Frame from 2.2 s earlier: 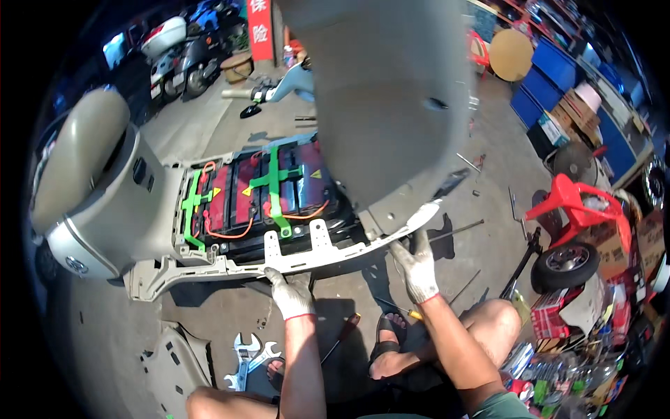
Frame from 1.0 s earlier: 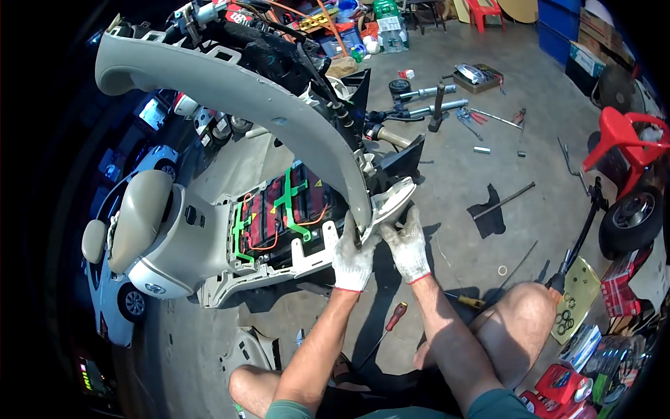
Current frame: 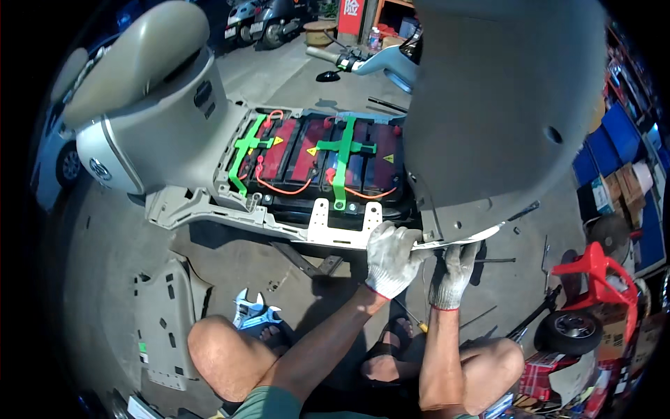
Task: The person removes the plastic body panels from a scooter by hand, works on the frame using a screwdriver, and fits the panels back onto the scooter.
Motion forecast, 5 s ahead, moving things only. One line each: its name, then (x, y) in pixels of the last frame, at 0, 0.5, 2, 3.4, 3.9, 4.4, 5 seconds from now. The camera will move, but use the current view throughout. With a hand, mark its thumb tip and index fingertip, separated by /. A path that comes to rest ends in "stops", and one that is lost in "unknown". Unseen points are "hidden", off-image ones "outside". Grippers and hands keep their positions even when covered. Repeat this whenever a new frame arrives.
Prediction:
long beige scooter side panel: (330, 236) (331, 237) (342, 243) (326, 232) stops
left hand: (431, 250)/(421, 236) (438, 250)/(424, 230) (418, 245)/(413, 212) (321, 274)/(314, 258) (334, 310)/(330, 304) (322, 309)/(319, 308) (271, 290)/(266, 289)
right hand: (456, 244)/(470, 226) (464, 248)/(477, 227) (448, 235)/(458, 221) (425, 235)/(415, 229) (412, 246)/(416, 231) (372, 276)/(368, 267) (337, 348)/(334, 340)

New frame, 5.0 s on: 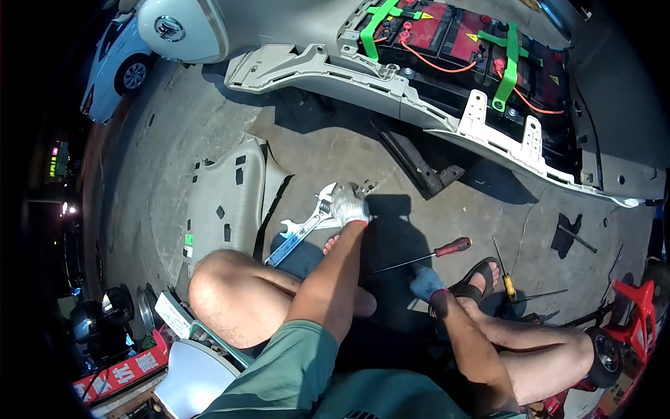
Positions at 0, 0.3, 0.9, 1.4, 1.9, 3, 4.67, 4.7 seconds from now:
red-handled screwdriver: (432, 255) (432, 255) (432, 255) (432, 255) (429, 253) (537, 302) (531, 298) (531, 297)
left hand: (358, 191)/(352, 189) (360, 189)/(355, 189) (373, 200)/(369, 201) (372, 183)/(367, 178) (376, 170)/(368, 169) (569, 207)/(566, 205) (537, 181)/(540, 191) (538, 181)/(542, 191)
right hand: (412, 275)/(410, 264) (415, 277)/(409, 266) (412, 275)/(409, 268) (414, 276)/(411, 269) (461, 259)/(456, 253) (529, 311)/(538, 301) (520, 353)/(524, 336) (514, 349)/(520, 332)

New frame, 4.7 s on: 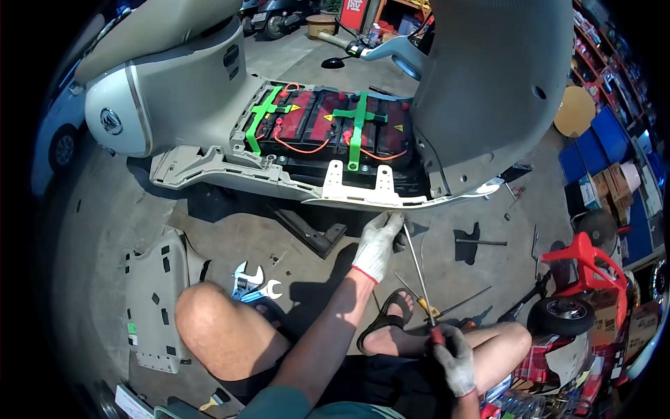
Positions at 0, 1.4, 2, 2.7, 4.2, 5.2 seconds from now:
red-handled screwdriver: (427, 299) (370, 265) (381, 285) (394, 318) (383, 317) (352, 283)
small screw: (403, 217) (427, 199) (434, 200) (389, 220) (378, 234) (378, 217)
left hand: (397, 212)/(404, 218) (420, 208)/(426, 196) (426, 211)/(432, 200) (386, 222)/(389, 224) (369, 233)/(379, 236) (372, 226)/(380, 231)
right hand: (438, 344)/(438, 331) (387, 278)/(362, 260) (404, 284)/(372, 275) (395, 331)/(383, 331) (383, 330)/(377, 324) (360, 316)/(359, 315)

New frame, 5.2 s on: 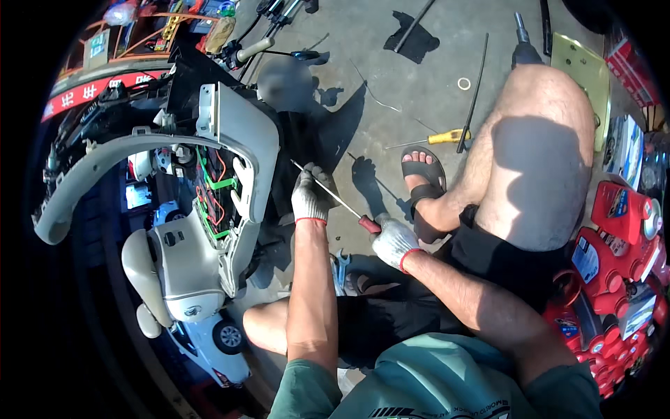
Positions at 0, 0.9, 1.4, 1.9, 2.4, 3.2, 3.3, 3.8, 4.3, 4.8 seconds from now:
red-handled screwdriver: (350, 209) (338, 196) (336, 193) (340, 191) (345, 188) (342, 191) (347, 183) stops
small screw: (293, 162) (281, 154) (279, 154) (280, 153) (281, 150) hidden hidden hidden hidden hidden
left hand: (301, 169)/(310, 163) (288, 159)/(296, 153) (292, 161)/(298, 155) (293, 159)/(297, 154) (292, 155)/(297, 151) (286, 151)/(293, 149) (288, 149)/(296, 147) (286, 150)/(289, 150) (269, 166)/(263, 170) (269, 168)/(262, 154)
right hand: (373, 231)/(380, 226) (360, 217)/(363, 210) (360, 211)/(366, 207) (375, 204)/(371, 204) (378, 203)/(376, 203) (388, 195)/(380, 205) (390, 194)/(387, 197) (384, 200)/(380, 203) (390, 198)/(381, 208) (378, 211)/(381, 202)

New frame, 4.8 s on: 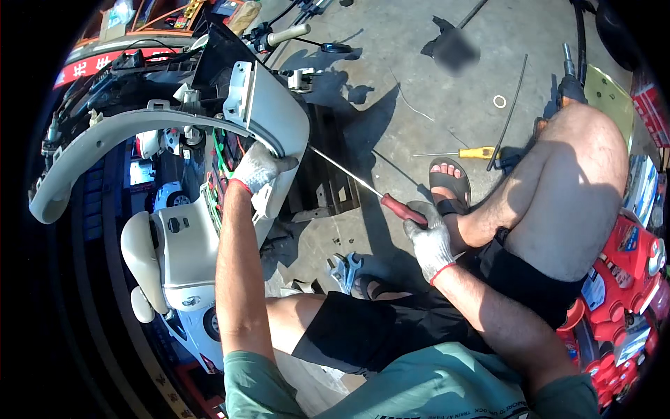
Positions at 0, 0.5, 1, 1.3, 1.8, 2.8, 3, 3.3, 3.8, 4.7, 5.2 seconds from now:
left hand: (294, 163)/(286, 147) (289, 166)/(285, 151) (291, 163)/(285, 153) stops
right hand: (403, 221)/(407, 211) (404, 221)/(407, 210) (405, 220)/(408, 207) (414, 211)/(409, 214) (415, 211)/(410, 213) (417, 212)/(412, 210) (420, 212)/(410, 216) (418, 213)/(406, 217) (411, 215)/(409, 210) (414, 211)/(404, 214) (418, 209)/(406, 217)

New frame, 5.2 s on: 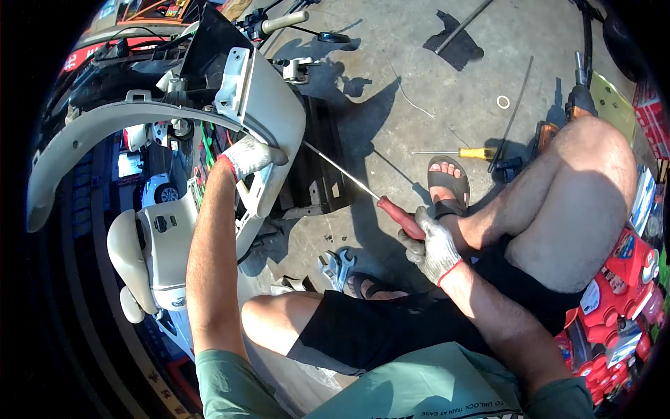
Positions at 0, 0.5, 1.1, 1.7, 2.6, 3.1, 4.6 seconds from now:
left hand: (284, 163)/(276, 152) (282, 160)/(276, 152) (283, 160)/(278, 151) (284, 159)/(277, 150) (284, 160)/(278, 149) (282, 159)/(280, 155) (293, 158)/(288, 142)
right hand: (418, 209)/(406, 218) (413, 209)/(412, 199) stops

